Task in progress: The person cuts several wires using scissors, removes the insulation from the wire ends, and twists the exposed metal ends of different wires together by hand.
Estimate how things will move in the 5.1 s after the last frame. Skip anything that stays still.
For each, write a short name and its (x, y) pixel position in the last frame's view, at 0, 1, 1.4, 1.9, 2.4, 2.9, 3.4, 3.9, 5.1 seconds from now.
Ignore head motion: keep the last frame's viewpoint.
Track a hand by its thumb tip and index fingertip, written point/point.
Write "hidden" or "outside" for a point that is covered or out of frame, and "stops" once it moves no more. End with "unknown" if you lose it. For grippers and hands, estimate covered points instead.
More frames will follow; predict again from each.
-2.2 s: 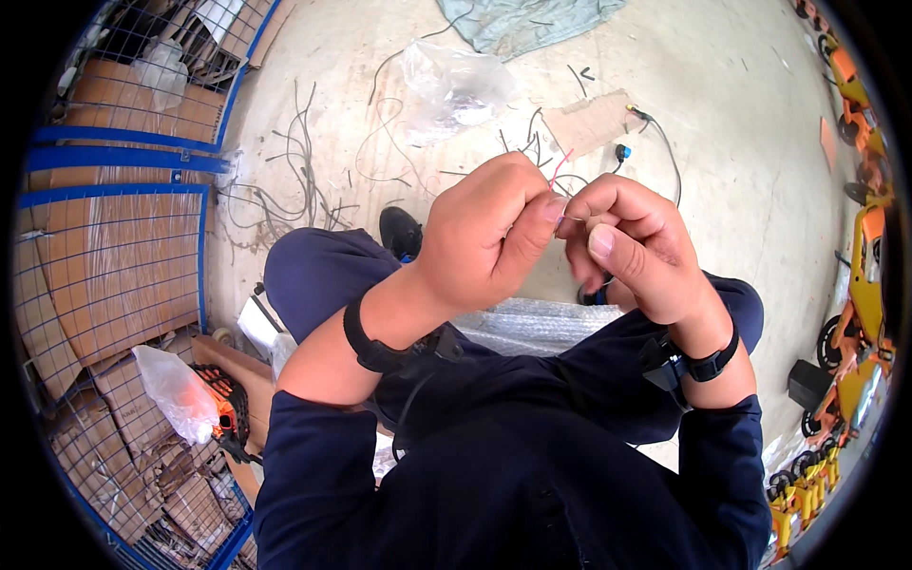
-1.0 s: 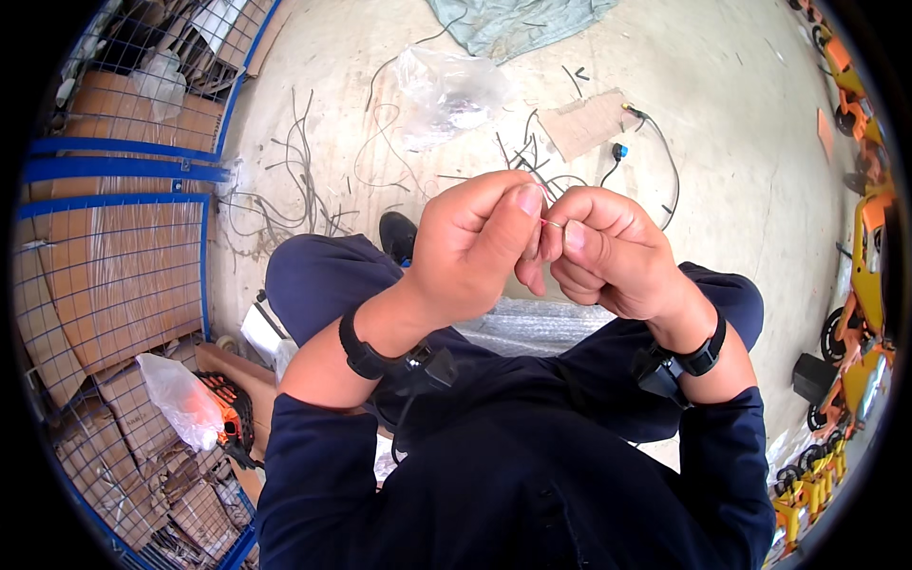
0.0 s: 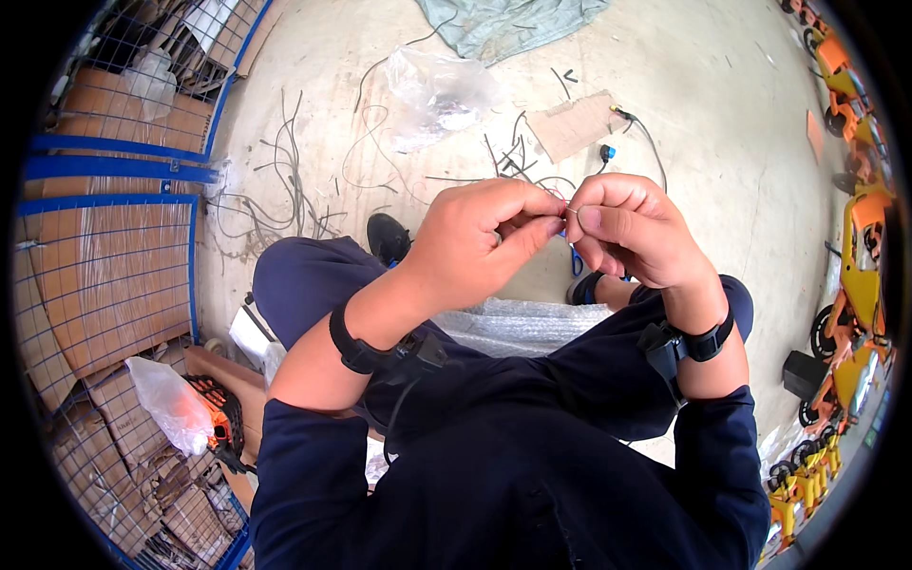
thin red and white wires: (564, 217) (554, 233) (543, 232) (538, 235) (538, 237) (553, 222) (548, 247) (545, 241) (550, 221)
left hand: (549, 225)/(558, 211) (549, 245)/(526, 245) (529, 210)/(520, 260) (516, 200)/(498, 254) (530, 223)/(515, 254) (546, 223)/(527, 229) (538, 217)/(529, 274) (519, 193)/(515, 262) (545, 226)/(524, 254)
right hand: (585, 210)/(575, 234) (570, 259)/(559, 270) (559, 248)/(551, 271) (560, 258)/(557, 279) (548, 256)/(541, 269) (561, 240)/(555, 251) (571, 268)/(559, 288) (579, 261)/(572, 289) (554, 235)/(551, 241)

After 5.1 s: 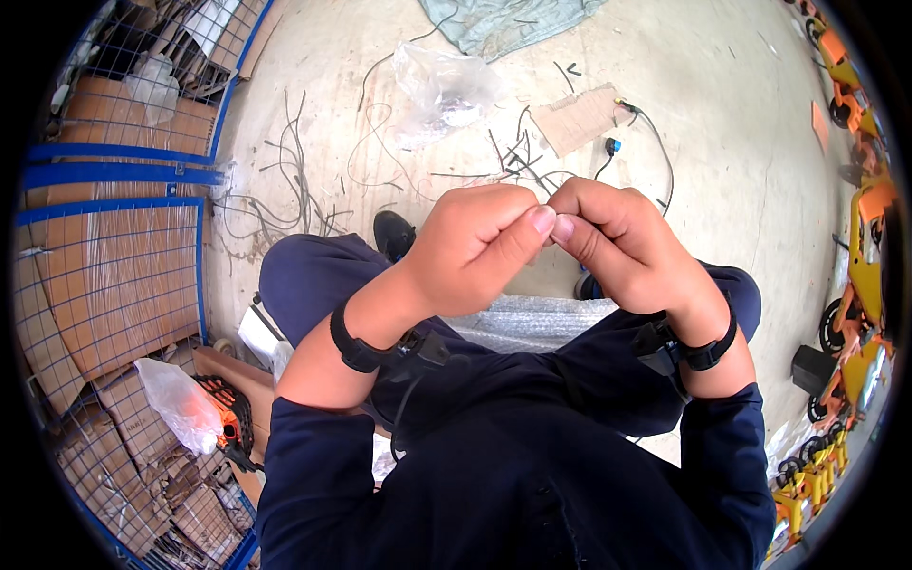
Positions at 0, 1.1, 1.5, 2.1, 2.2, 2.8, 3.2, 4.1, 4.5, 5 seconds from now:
thin red and white wires: (551, 214) (554, 210) (561, 205) (543, 210) (543, 209) (541, 193) (551, 197) stops
left hand: (547, 219)/(526, 248) (530, 195)/(540, 155) (538, 207)/(551, 185) (530, 203)/(541, 194) (530, 203)/(537, 196) (516, 168)/(508, 155) (532, 199)/(540, 187) (535, 203)/(531, 197) (532, 206)/(538, 189) (529, 209)/(536, 192)
right hand: (556, 228)/(554, 235) (607, 213)/(578, 253) (585, 202)/(569, 219) (572, 225)/(557, 228) (571, 223)/(561, 216) (573, 210)/(559, 216) (565, 208)/(551, 208) (562, 218)/(550, 213) (562, 211)/(553, 201) (562, 210)/(553, 201)

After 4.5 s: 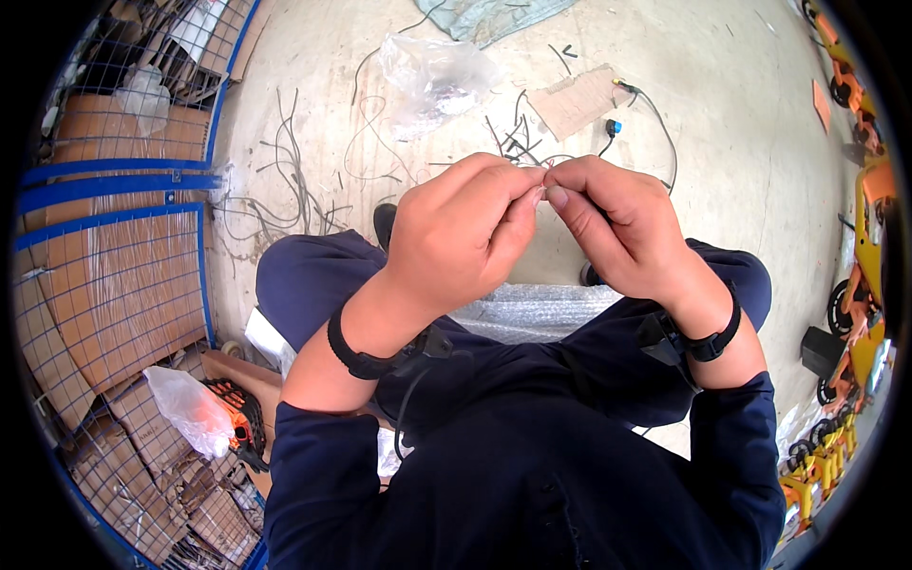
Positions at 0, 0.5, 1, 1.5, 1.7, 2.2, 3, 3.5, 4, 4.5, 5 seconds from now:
left hand: (526, 195)/(532, 177) (524, 197)/(530, 179) (508, 191)/(516, 183) (536, 201)/(542, 174) (528, 205)/(534, 179) (523, 199)/(537, 183) (517, 186)/(522, 179) (525, 190)/(534, 169) (517, 201)/(532, 186) (512, 201)/(526, 189) (522, 206)/(542, 184)
right hand: (559, 198)/(549, 189) (559, 198)/(549, 189) (553, 202)/(542, 198) (574, 208)/(558, 220) (569, 207)/(558, 216) (564, 213)/(554, 217) (557, 202)/(543, 201) (562, 191)/(555, 191) (555, 205)/(558, 202) (559, 211)/(554, 214) (562, 201)/(553, 217)

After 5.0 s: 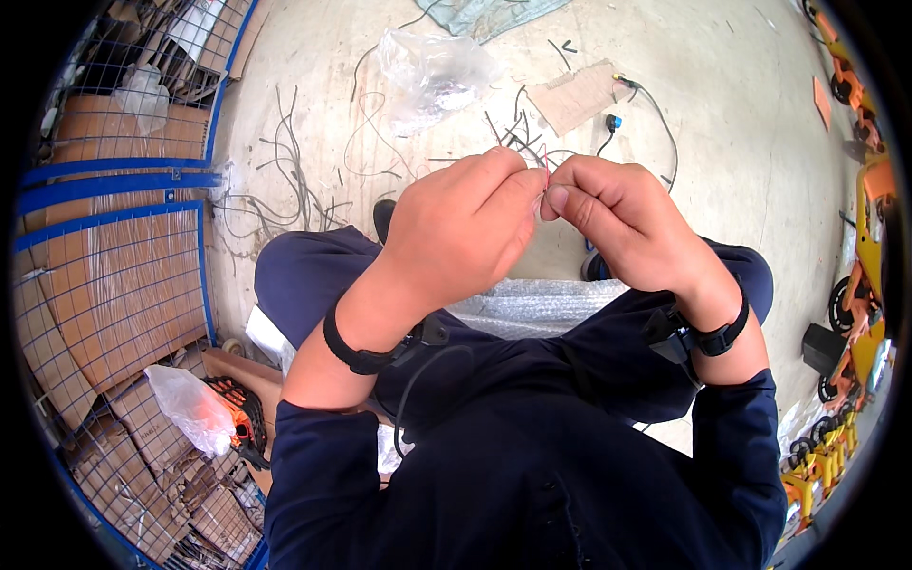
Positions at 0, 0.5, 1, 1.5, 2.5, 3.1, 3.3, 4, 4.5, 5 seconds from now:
thin red and white wires: (546, 181) (543, 188) (540, 189) (549, 190) (546, 186) (551, 208) (549, 209) (542, 201) (542, 207) (538, 199)
left hand: (521, 198)/(541, 176) (512, 216)/(530, 199) (505, 197)/(518, 182) (517, 217)/(531, 203) (518, 193)/(543, 168) (512, 206)/(546, 187) (510, 207)/(548, 186) (502, 195)/(545, 174) (499, 200)/(545, 180) (507, 196)/(529, 180)
right hand: (561, 192)/(552, 210) (558, 217)/(561, 220) (563, 213)/(560, 224) (562, 221)/(564, 222) (572, 201)/(564, 204) (570, 224)/(556, 235) (567, 227)/(551, 233) (561, 215)/(545, 222) (555, 223)/(538, 221) (563, 207)/(548, 197)

